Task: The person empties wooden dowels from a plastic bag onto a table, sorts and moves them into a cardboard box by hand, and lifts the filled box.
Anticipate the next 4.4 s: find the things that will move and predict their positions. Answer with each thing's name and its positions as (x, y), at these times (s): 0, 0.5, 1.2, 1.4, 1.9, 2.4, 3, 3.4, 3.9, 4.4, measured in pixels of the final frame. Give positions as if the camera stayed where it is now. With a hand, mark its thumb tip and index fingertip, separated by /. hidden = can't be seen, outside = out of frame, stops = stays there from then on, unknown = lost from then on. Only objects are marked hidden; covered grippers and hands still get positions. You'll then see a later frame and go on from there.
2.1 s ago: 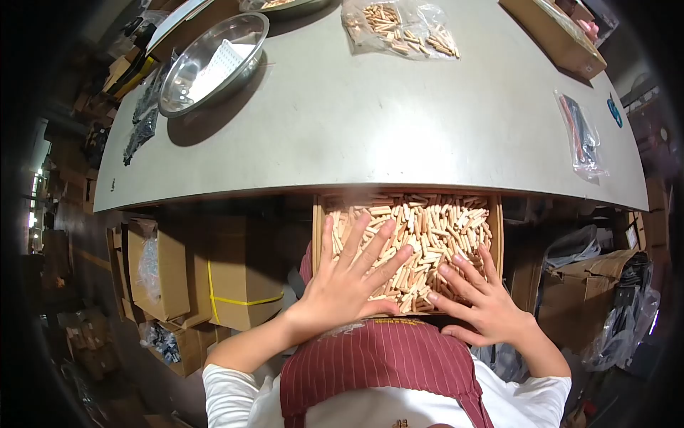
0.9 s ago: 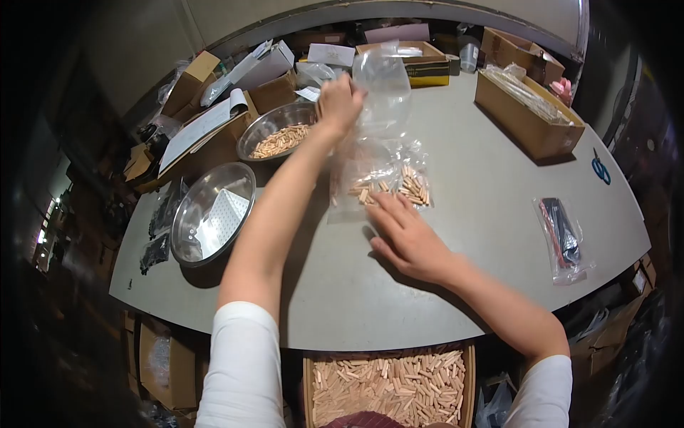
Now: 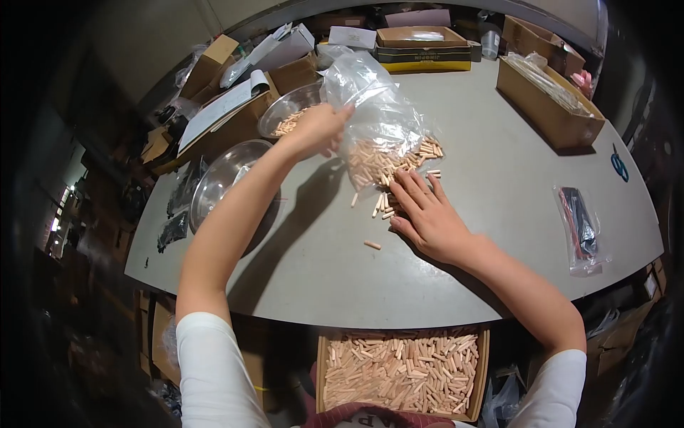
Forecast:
large clear plastic bag: (376, 116) (378, 108) (406, 82) (404, 71) (391, 99) (421, 107) (438, 109) (444, 106) (304, 112) (146, 364)
pile of wooden dowels: (390, 166) (396, 172) (405, 170) (411, 175) (413, 178) (417, 188) (413, 191) (413, 188) (399, 189) (399, 189)
left hand: (356, 106)/(340, 132) (374, 118)/(377, 110) (435, 240)/(437, 190) (436, 241)/(435, 188) (434, 236)/(425, 187) (419, 213)/(393, 179) (411, 204)/(384, 173) (411, 198)/(383, 166) (273, 236)/(269, 151) (164, 366)/(160, 358)
right hand: (395, 220)/(395, 183) (379, 87)/(413, 74) (436, 16)/(431, 26) (442, 7)/(436, 15) (447, 62)/(443, 70) (485, 87)/(479, 96) (499, 93)/(493, 105) (513, 86)/(502, 95) (450, 157)/(433, 131) (332, 357)/(312, 347)

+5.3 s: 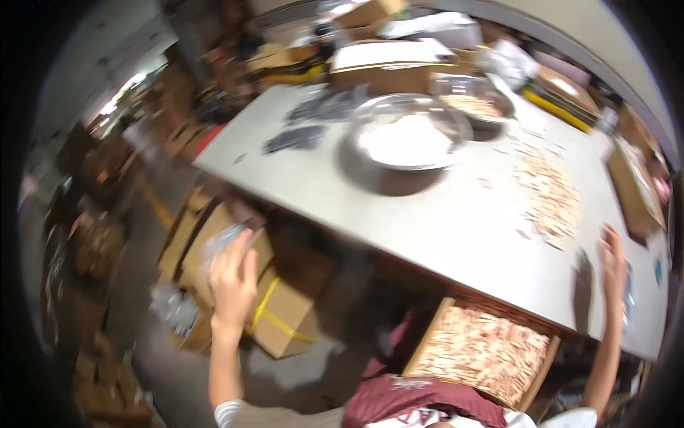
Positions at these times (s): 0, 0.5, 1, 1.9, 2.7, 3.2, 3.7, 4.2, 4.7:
pile of wooden dowels: (547, 196) (547, 196) (547, 196) (550, 198) (562, 231) (558, 225) stops
left hand: (252, 253)/(247, 233) (519, 177)/(499, 139) (525, 130)/(506, 116) (538, 146)/(538, 145) (542, 211)/(543, 195) (523, 286)/(530, 241) (518, 289)/(518, 225) (527, 274)/(534, 216) (524, 287)/(529, 233)
right hand: (604, 245)/(608, 229) (578, 189)/(591, 186) (583, 174)/(586, 172) (549, 141)/(539, 141) (554, 219)/(547, 196) (527, 276)/(540, 231) (533, 278)/(545, 235) (533, 289)/(551, 246) (533, 297)/(554, 255)

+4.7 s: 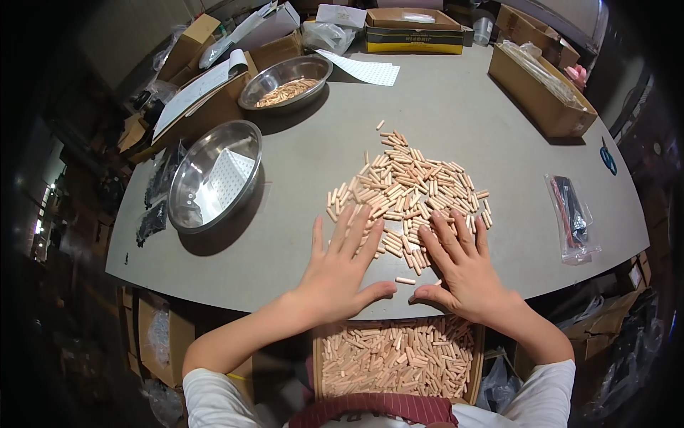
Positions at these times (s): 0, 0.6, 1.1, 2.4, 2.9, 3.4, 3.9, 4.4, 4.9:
single wooden dowel: hidden hidden hidden hidden hidden (399, 266) (343, 244) (210, 338) (160, 308)
left hand: (393, 289)/(376, 222) (386, 293)/(372, 218) (383, 303)/(351, 224) (405, 326)/(395, 257) (391, 281)/(404, 258) (396, 269)/(396, 259) (337, 246)/(344, 243) (205, 342)/(207, 337) (156, 314)/(158, 303)
right hand: (413, 295)/(426, 230) (421, 285)/(433, 220) (422, 290)/(440, 225) (464, 280)/(454, 243) (463, 281)/(458, 254) (470, 281)/(466, 259) (483, 275)/(485, 244) (474, 257)/(484, 252) (486, 265)/(486, 238)

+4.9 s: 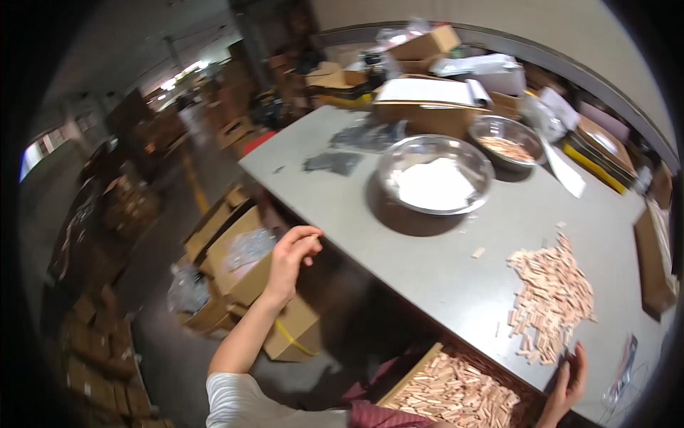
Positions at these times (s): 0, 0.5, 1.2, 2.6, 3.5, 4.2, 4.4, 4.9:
left hand: (311, 238)/(318, 231) (526, 224)/(541, 205) (500, 372)/(527, 316) (503, 348)/(530, 324) (503, 335)/(532, 314) (505, 348)/(529, 335) (491, 354)/(521, 343) (526, 304)/(531, 316)
right hand: (567, 368)/(579, 349) (573, 375)/(587, 356) (555, 371)/(575, 339) (547, 353)/(554, 337) (546, 367)/(551, 363) (539, 353)/(547, 343) (535, 354)/(543, 346) (548, 335)/(550, 326)

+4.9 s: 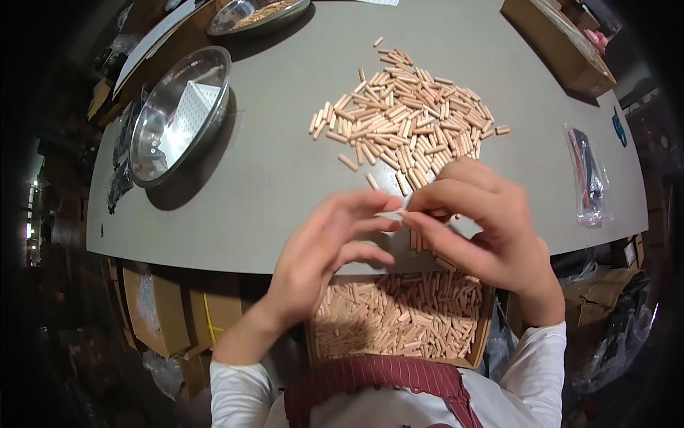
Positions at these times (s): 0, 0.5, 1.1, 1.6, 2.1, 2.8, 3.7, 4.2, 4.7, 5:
single wooden dowel: (400, 213) (338, 195) (337, 208) (336, 218) (389, 234) hidden hidden hidden hidden hidden
left hand: (336, 200)/(380, 194) (353, 209)/(359, 210) (355, 212)/(370, 184) (324, 196)/(321, 186) (378, 211)/(384, 199) (400, 240)/(435, 210) (373, 206)/(392, 162) (343, 214)/(348, 176) (360, 218)/(396, 179) (367, 237)/(415, 211)
right hand: (419, 222)/(415, 206) (502, 221)/(490, 196) (480, 243)/(463, 215) (479, 253)/(445, 236) (478, 231)/(460, 205) (470, 246)/(454, 214) (412, 267)/(423, 182) (489, 232)/(489, 184) (474, 219)/(459, 189) (468, 229)/(445, 207)

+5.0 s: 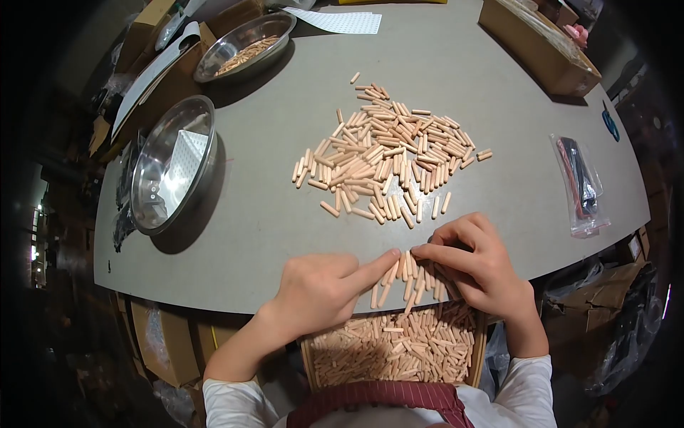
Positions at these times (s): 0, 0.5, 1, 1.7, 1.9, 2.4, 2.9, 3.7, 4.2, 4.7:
single wooden dowel: hidden hidden hidden hidden (381, 175) (361, 177) (333, 196) hidden hidden hidden
left hand: (352, 278)/(394, 252) (375, 248)/(361, 242) (309, 207)/(307, 179) (342, 231)/(350, 198) (362, 183)/(375, 169) (353, 180)/(366, 186) (322, 197)/(329, 209) (325, 259)/(347, 218) (315, 247)/(336, 204) (298, 241)/(301, 211)
right hand: (451, 263)/(425, 245) (432, 259)/(423, 235) (431, 237)/(444, 164) (404, 308)/(403, 224) (407, 303)/(410, 219) (427, 277)/(442, 203) (440, 259)/(465, 186) (413, 312)/(415, 224) (426, 294)/(441, 206) (469, 242)/(458, 198)

